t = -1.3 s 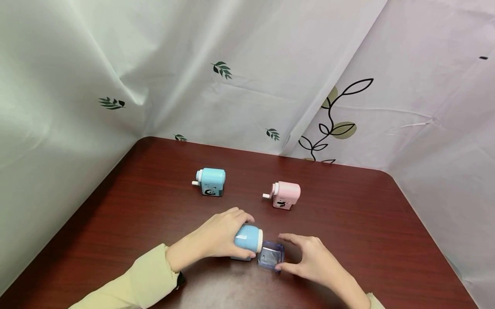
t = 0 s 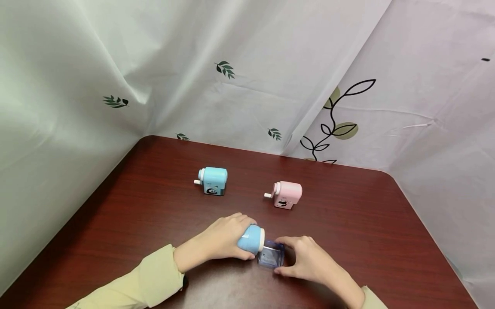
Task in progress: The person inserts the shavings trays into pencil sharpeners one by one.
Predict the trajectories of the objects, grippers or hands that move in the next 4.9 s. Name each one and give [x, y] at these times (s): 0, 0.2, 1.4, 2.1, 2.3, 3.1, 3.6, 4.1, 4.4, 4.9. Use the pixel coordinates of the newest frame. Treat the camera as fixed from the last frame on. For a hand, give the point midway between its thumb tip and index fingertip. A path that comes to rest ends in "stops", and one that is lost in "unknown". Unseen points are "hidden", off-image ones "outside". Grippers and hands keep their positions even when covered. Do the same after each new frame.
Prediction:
clear bluish shavings tray: [271, 255] [272, 255] [270, 250] [267, 249] [267, 248] [264, 251] [265, 251] [264, 251] [264, 252] [260, 254]
right hand: [272, 260] [273, 260] [270, 254] [265, 252] [264, 250] [259, 250] [257, 249] [260, 251] [258, 250] [255, 251]

